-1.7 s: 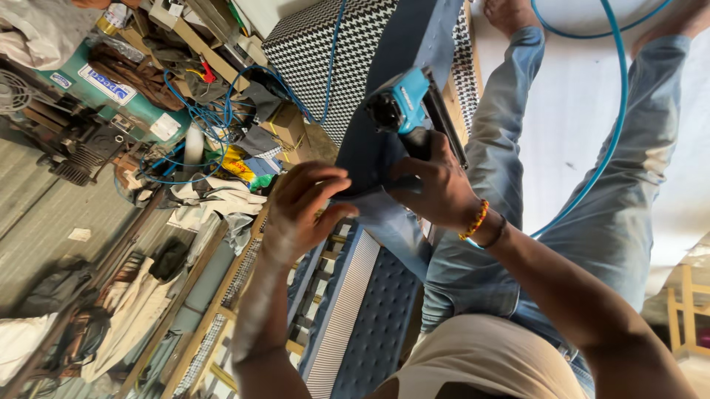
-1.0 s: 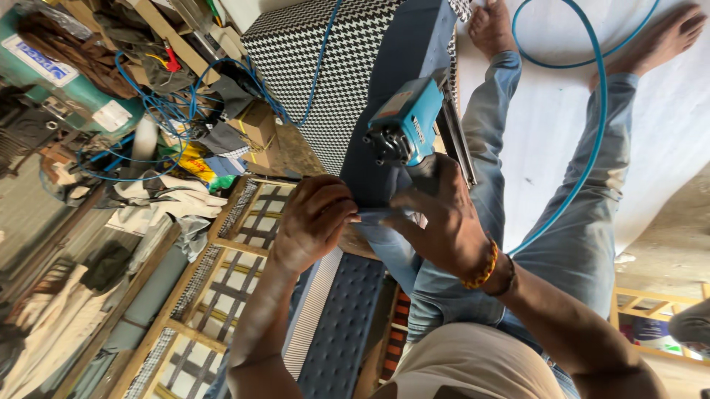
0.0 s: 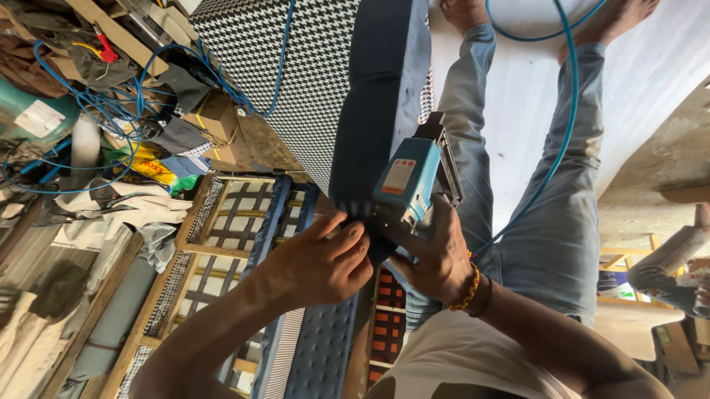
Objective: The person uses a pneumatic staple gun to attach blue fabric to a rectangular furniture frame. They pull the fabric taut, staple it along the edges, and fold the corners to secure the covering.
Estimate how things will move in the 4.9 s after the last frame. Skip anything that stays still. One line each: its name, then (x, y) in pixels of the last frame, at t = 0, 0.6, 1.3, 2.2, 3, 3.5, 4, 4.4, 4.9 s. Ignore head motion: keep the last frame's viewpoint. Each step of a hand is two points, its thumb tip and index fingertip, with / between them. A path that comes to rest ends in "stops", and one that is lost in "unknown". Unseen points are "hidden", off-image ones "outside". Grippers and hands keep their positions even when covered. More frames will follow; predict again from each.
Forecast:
blue pneumatic staple gun: (413, 180) (405, 176) (419, 161) (429, 164) (416, 129) (443, 111) (434, 111) (440, 86) outside
blue upholstery fabric: (368, 155) (361, 157) (366, 148) (368, 152) (363, 154) (373, 152) (369, 154) (377, 142) (384, 146)
left hand: (359, 263)/(354, 255) (356, 272)/(354, 263) (388, 233)/(380, 232) (388, 233)/(388, 227) (398, 216)/(392, 206) (367, 216)/(356, 202) (371, 220)/(332, 191) (419, 198)/(361, 201) (421, 185)/(368, 195)
right hand: (389, 253)/(388, 222) (401, 243)/(381, 226) (388, 250)/(404, 213) (405, 240)/(414, 226) (396, 222)/(406, 202) (399, 228)/(409, 195) (413, 199)/(418, 190) (445, 177)/(448, 165) outside

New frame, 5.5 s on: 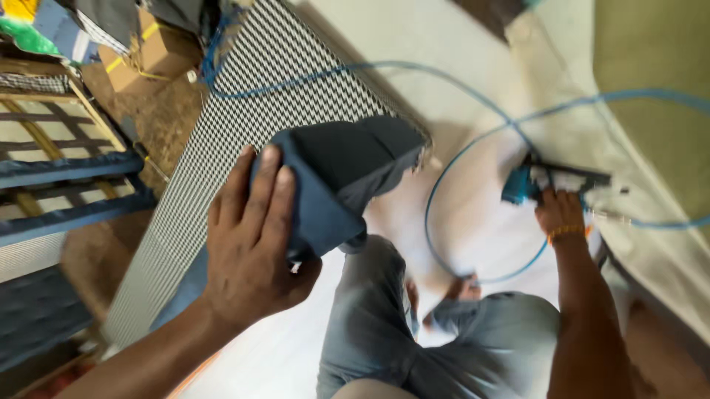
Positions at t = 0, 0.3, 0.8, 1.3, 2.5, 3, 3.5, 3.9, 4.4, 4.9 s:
blue pneumatic staple gun: (546, 186) (540, 185) (496, 340) stops
blue upholstery fabric: (327, 183) (319, 198) (311, 212) (305, 217) (303, 216) (289, 196) (320, 217) (317, 230) (307, 217) (303, 202)
left hand: (310, 249)/(283, 166) (323, 235)/(289, 180) (300, 213)/(288, 206) (289, 211)/(284, 199) (327, 203)/(313, 199) (287, 129)/(293, 86) (348, 198)/(320, 156) (334, 169)/(322, 162) (294, 170)/(288, 165) (301, 158)/(292, 159)
right hand: (534, 199)/(541, 191) (527, 194)/(522, 184) (367, 230)/(338, 235) (335, 238)/(313, 228) (340, 210)/(305, 193) (342, 219)/(312, 192) (361, 204)/(330, 193) (351, 206)/(313, 193) (384, 178)/(339, 168) (383, 162)/(339, 154)

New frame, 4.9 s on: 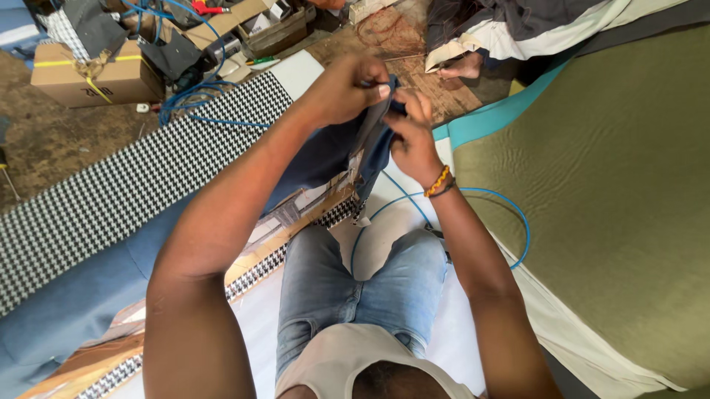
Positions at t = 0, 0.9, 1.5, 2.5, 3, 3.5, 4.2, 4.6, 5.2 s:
blue upholstery fabric: (346, 146) (361, 155) (354, 148) (374, 147) (346, 137) (355, 144) (358, 158) (365, 159) (343, 142)
left hand: (390, 93)/(381, 94) (406, 115)/(402, 115) (385, 134)/(395, 69) (390, 116)/(399, 86) (389, 100)/(399, 69) (397, 108)/(401, 68) (391, 129)/(417, 95) (380, 137)/(413, 108) (382, 90)/(376, 65)
right hand: (400, 138)/(384, 119) (395, 155)/(381, 133) (412, 99)/(426, 87) (412, 137)/(412, 128) (365, 131)/(367, 144) (391, 130)/(384, 133) (405, 123)/(395, 136) (390, 131)/(384, 135) (390, 128)/(384, 138)

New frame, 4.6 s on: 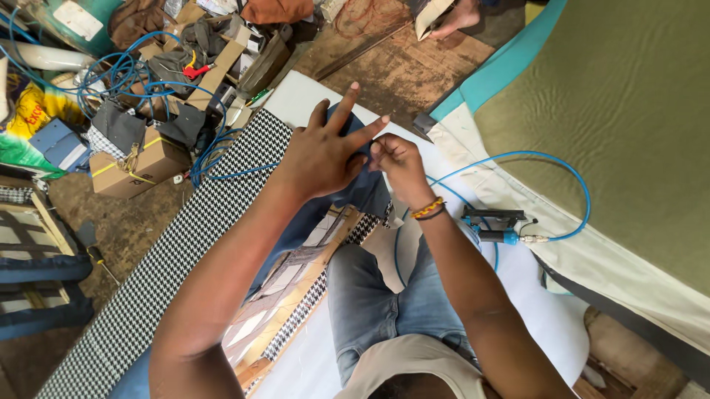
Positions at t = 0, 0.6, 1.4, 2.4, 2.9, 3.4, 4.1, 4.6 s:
blue upholstery fabric: (355, 186) (330, 175) (332, 166) (336, 166) (339, 166) (335, 169) (343, 152) (346, 144)
left hand: (360, 162)/(382, 121) (345, 114)/(336, 86) (342, 110)/(349, 100) (366, 94)/(363, 106) (366, 89)/(367, 99) (365, 99)/(360, 110) (350, 189)/(326, 118) (352, 196)/(331, 128)
right hand: (375, 145)/(371, 151) (375, 142)/(373, 153) (377, 134)/(378, 141) (377, 115)/(385, 132) (376, 115)/(384, 133) (378, 124)/(383, 144) (360, 158)/(372, 166) (359, 163)/(374, 164)

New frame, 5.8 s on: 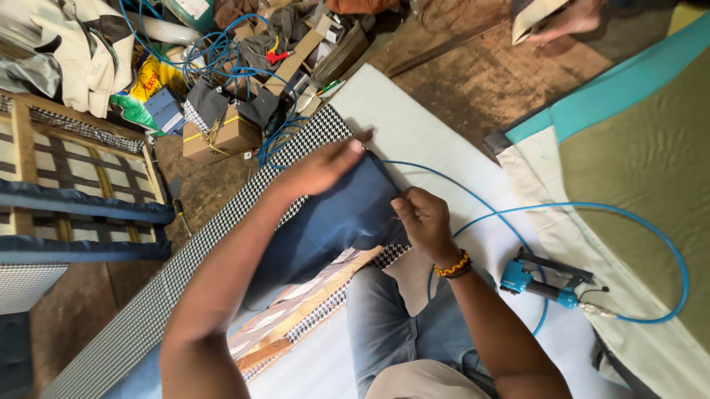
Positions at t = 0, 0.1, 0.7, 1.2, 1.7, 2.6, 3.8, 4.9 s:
blue upholstery fabric: (344, 213) (347, 216) (356, 214) (356, 207) (358, 211) (379, 206) (361, 213) (371, 191)
left hand: (360, 147)/(370, 131) (378, 151)/(387, 138) (355, 162)/(364, 143) (375, 167)/(388, 157) (380, 157)/(393, 153) (383, 241)/(388, 165) (342, 176)/(346, 149) (376, 240)/(391, 219)
right hand: (394, 201)/(399, 210) (397, 200)/(401, 209) (409, 195)/(412, 207) (407, 200)/(409, 211) (417, 195)/(417, 202) (420, 184)/(415, 194) (430, 239)/(440, 217) (515, 165)/(531, 170)

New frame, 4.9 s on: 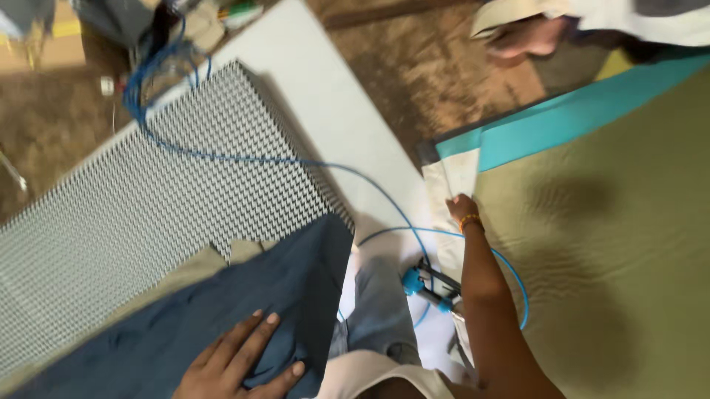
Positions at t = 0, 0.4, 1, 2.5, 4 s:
blue pneumatic staple gun: (430, 288) (430, 288) hidden (381, 214) (385, 144)
blue upholstery fabric: (283, 299) (256, 291) (172, 358) (228, 319) (288, 194)
left hand: (284, 377)/(304, 356) outside/(322, 360) (315, 392)/(326, 344) outside/(314, 386) outside
right hand: (434, 190)/(446, 195) (402, 244)/(409, 233) (412, 222)/(418, 222) (384, 216)/(387, 217) outside

